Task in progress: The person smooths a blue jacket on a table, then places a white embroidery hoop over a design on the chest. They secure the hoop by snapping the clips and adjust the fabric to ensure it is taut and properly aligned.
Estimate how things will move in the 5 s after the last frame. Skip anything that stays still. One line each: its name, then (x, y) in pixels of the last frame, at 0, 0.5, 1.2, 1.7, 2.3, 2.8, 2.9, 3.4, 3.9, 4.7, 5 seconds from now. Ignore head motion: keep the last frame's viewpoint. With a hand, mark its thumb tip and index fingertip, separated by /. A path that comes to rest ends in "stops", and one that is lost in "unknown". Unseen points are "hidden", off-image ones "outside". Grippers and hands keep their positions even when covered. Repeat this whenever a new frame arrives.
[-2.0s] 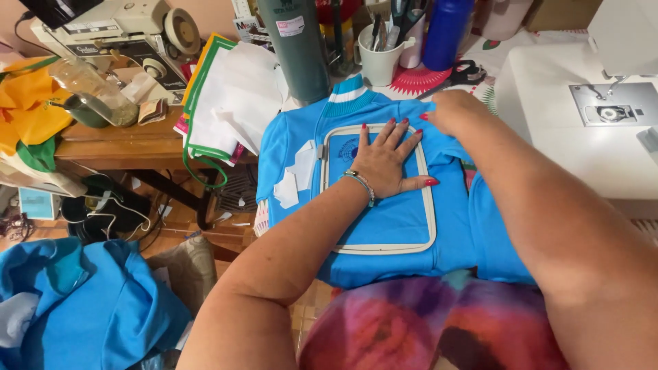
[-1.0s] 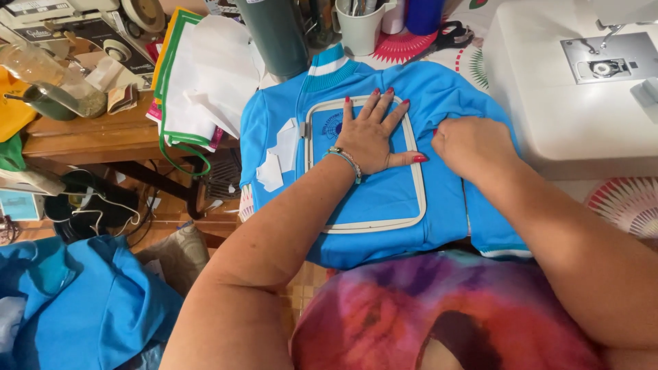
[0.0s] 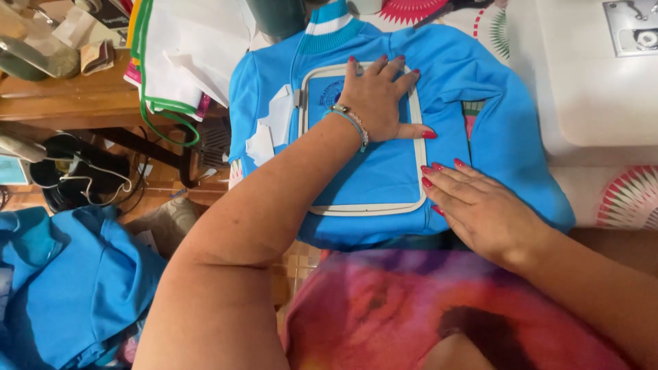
gray hoop clip: outside outside outside outside (539, 66) (444, 77) (440, 76) (430, 82) (420, 87) (410, 103) (412, 103)
right hand: (440, 212)/(419, 185) (437, 210)/(417, 186) outside outside (434, 80)/(441, 67) (434, 78)/(431, 72) (428, 85)/(425, 76) (423, 76)/(437, 77) (417, 96)/(418, 77) (420, 111)/(419, 84) (420, 117)/(419, 85)

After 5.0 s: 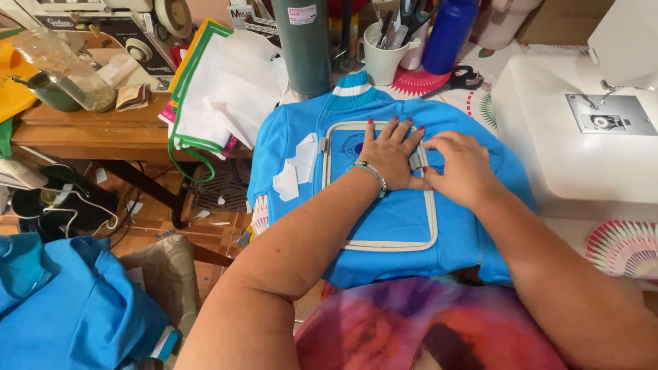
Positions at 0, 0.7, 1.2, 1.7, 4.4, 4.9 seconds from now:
gray hoop clip: (418, 159) (415, 156) (428, 139) stops
left hand: (435, 185)/(423, 130) (425, 175)/(418, 128) (442, 186)/(416, 128) (440, 188)/(416, 129) (438, 251)/(439, 225) (434, 250)/(438, 227)
right hand: (426, 171)/(425, 145) (409, 165)/(416, 146) (431, 136)/(433, 132) (434, 150)/(427, 137) unknown

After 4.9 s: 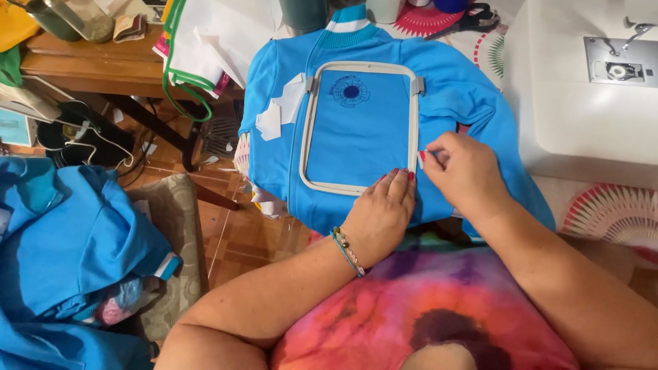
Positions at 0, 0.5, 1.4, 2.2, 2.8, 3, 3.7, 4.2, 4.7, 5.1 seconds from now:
gray hoop clip: (438, 157) (426, 180) (440, 161) (439, 148) (421, 150) (418, 148) (416, 143) stops
left hand: (407, 200)/(413, 177) (412, 199)/(412, 180) (419, 210)/(427, 171) (420, 206)/(429, 158) (421, 199)/(413, 159) stops
right hand: (425, 156)/(430, 150) (440, 177)/(421, 161) (447, 167)/(436, 143) (444, 152)/(432, 134) (432, 155)/(423, 148) (426, 152)/(419, 145) (439, 162)/(416, 141) (436, 160)/(412, 141) stops

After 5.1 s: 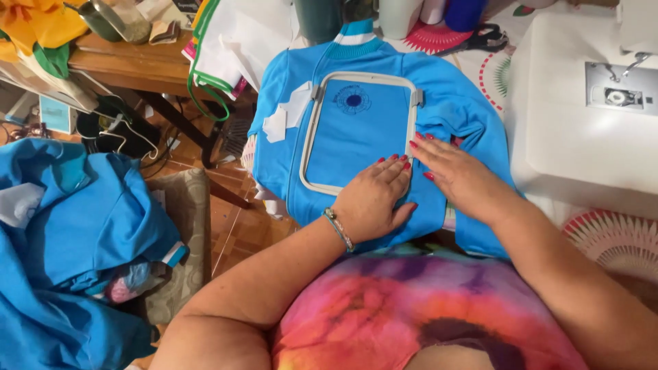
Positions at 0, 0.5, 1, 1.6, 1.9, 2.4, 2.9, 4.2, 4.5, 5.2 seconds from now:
gray hoop clip: (411, 149) hidden hidden hidden (416, 163) stops
left hand: (415, 206)/(411, 168) (433, 190)/(432, 143) (427, 188)/(426, 144) (428, 185)/(425, 139) (419, 177)/(420, 148) (299, 165)/(282, 161) (324, 137)/(293, 138) (328, 121)/(314, 131) (331, 128)/(309, 129) (325, 103)/(315, 109)
right hand: (433, 172)/(408, 147) (465, 170)/(449, 151) (576, 186)/(561, 169) (555, 177)/(557, 157) (513, 238)/(519, 220) (495, 240)/(519, 199) (510, 228)/(523, 204) (521, 229)/(523, 223) stops

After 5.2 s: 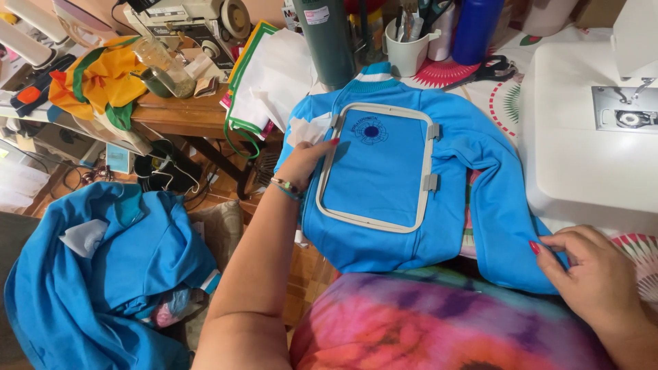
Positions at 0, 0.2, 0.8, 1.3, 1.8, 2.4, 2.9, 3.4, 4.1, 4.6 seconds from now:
blue zip jacket: (396, 175) (398, 177) (397, 178) (401, 178) (399, 190) (400, 194) (398, 197) stops
white embroidery hoop: (375, 166) (377, 167) (378, 168) (375, 165) (375, 181) (377, 188) stops
left hand: (338, 141)/(331, 145) (334, 129)/(343, 127) (347, 142)/(341, 126) (328, 139)/(323, 138) (333, 162)/(332, 137) (313, 232)/(316, 243) (321, 234)/(329, 231) (323, 234)/(327, 234) (325, 239)/(332, 237) (327, 228)/(331, 233)
right hand: (543, 250)/(544, 241) (545, 251)/(546, 242) (546, 251)/(547, 243) (543, 263)/(545, 256) (542, 269)/(544, 264) (548, 265)/(554, 256) (544, 266)/(550, 259) (541, 267)/(547, 262) (532, 262)/(532, 255) (406, 269)/(387, 247)

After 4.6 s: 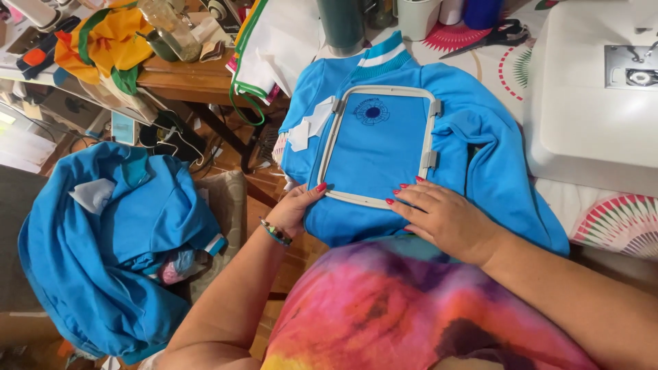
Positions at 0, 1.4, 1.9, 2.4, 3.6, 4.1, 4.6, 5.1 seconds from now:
blue zip jacket: (403, 156) (387, 145) (387, 145) (389, 147) (393, 153) (398, 154) (403, 153) (407, 151)
white embroidery hoop: (377, 147) (363, 142) (368, 140) (372, 141) (371, 145) (378, 145) (381, 144) (384, 144)
left hand: (330, 183)/(333, 189) (340, 215)/(330, 222) (337, 211)/(344, 219) (337, 197)/(353, 211) (328, 179)/(331, 196) (328, 187)/(332, 189) (335, 182)/(335, 190) (335, 186)/(338, 192)
right hand: (405, 223)/(387, 200) (355, 222)/(352, 199) (349, 191)/(348, 181) (345, 197)/(345, 184) (342, 234)/(332, 207) (355, 214)/(343, 194) (353, 202)/(344, 192) (356, 201)/(349, 191)

